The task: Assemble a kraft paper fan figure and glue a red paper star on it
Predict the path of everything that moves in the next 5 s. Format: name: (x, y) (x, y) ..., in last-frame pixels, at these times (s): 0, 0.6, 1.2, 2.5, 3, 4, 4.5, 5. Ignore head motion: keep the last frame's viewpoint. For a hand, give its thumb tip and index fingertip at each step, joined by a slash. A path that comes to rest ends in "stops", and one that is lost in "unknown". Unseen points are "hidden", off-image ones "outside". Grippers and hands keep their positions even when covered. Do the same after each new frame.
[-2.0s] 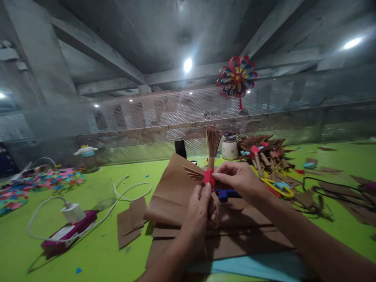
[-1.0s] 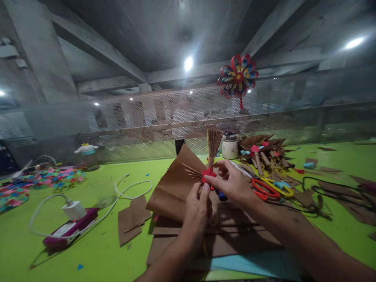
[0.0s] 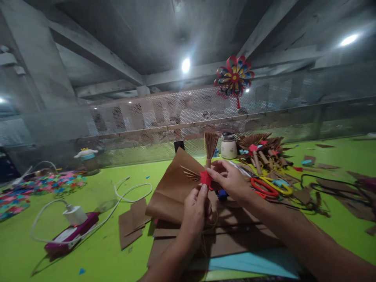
kraft paper fan figure with red star: (206, 179) (204, 175) (206, 177) (197, 170) (188, 161) (184, 156) (168, 152) (165, 152)
left hand: (207, 185)/(208, 197) (208, 186)/(208, 193) (208, 187)/(211, 196) (202, 183)/(205, 182) (193, 170)/(198, 178) (190, 165)/(194, 164) (175, 156)/(180, 158) (172, 157)/(174, 159)
right hand: (209, 171)/(211, 167) (204, 178)/(211, 160) (208, 175)/(213, 158) (213, 172)/(208, 175) (204, 182)/(207, 198) (206, 183)/(203, 178) (202, 185)/(200, 192) (197, 200)/(199, 208)

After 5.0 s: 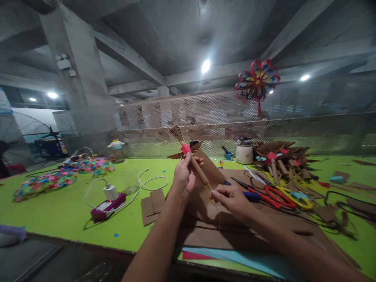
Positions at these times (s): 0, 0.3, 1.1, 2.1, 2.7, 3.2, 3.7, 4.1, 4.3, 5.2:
kraft paper fan figure with red star: (186, 150) (189, 151) (228, 172) (214, 167) (224, 171) (222, 170) (225, 171) (221, 169) (216, 167) (210, 165)
left hand: (191, 154)/(193, 157) (195, 155)/(196, 161) (226, 178)/(226, 183) (216, 172)/(217, 177) (225, 178)/(224, 182) (221, 177)/(223, 184) (223, 178)/(225, 184) (221, 176)/(221, 182) (219, 174)/(219, 179) (212, 172)/(213, 174)
right hand: (211, 195)/(212, 203) (213, 202)/(214, 213) (256, 150)/(252, 153) (235, 168)/(232, 163) (257, 152)/(253, 152) (252, 159)/(249, 165) (258, 153)/(257, 150) (252, 159)/(253, 157) (241, 166)/(239, 163) (242, 166)/(237, 160)

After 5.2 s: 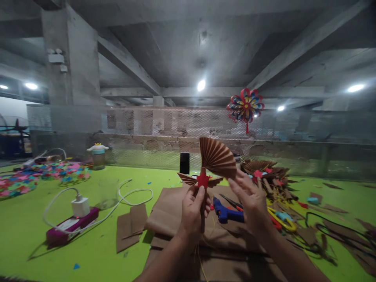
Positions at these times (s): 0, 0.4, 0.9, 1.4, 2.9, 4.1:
kraft paper fan figure with red star: (203, 179) (220, 192) (219, 186) (208, 183) (203, 178) (199, 171)
left hand: (205, 187)/(205, 189) (215, 202)/(215, 198) (212, 199)/(211, 194) (209, 195)/(212, 198) (206, 186)/(208, 189) (201, 182)/(203, 182)
right hand: (235, 183)/(231, 176) (250, 170)/(251, 177) (246, 170)/(248, 184) (219, 192)/(215, 193) (213, 197)/(209, 198) (201, 218)/(204, 228)

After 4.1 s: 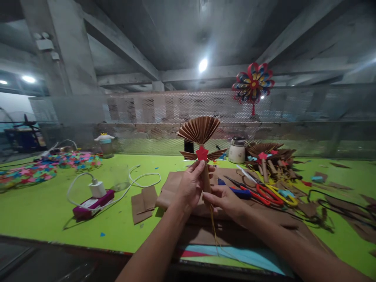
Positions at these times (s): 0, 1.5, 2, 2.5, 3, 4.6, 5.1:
kraft paper fan figure with red star: (202, 154) (202, 154) (202, 154) (200, 152) (178, 152) (268, 156) (268, 156)
left hand: (204, 164)/(207, 164) (203, 162)/(202, 160) (201, 162)/(206, 162) (203, 164)/(206, 167) (188, 160)/(188, 161) (233, 215)/(241, 216) unknown
right hand: (205, 196)/(208, 205) (205, 210)/(209, 215) (204, 206)/(207, 208) (205, 205)/(205, 205) (231, 214)/(227, 225) (197, 153)/(198, 152) unknown

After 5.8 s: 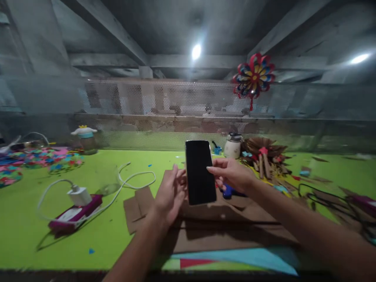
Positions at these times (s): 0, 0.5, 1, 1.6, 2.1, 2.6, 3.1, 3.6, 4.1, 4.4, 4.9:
black smartphone: (200, 172) (213, 171) (211, 175) (211, 178) (218, 181) (217, 181) (216, 181) (213, 178) (218, 182) stops
left hand: (180, 167)/(194, 169) (206, 165)/(229, 172) (206, 172)/(222, 174) (202, 172)/(220, 175) (208, 175)/(224, 175) (209, 175)/(224, 177) (208, 175)/(223, 176) (203, 172)/(220, 173) (209, 174)/(223, 174) stops
right hand: (210, 170)/(212, 172) (225, 172)/(220, 165) (223, 187)/(218, 170) (220, 193)/(221, 170) (227, 178)/(220, 177) (221, 184)/(217, 177) (220, 186)/(217, 175) (221, 191)/(217, 172) (220, 183)/(217, 175) (218, 190)/(217, 176) (218, 191)/(217, 174)

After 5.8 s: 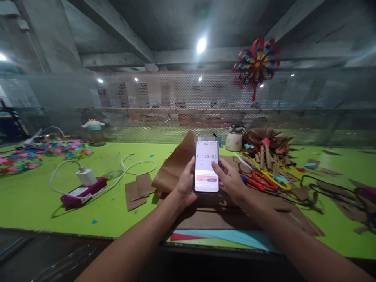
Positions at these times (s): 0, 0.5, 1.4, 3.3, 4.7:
right hand: (213, 165)/(209, 162) (210, 172)/(208, 159) unknown

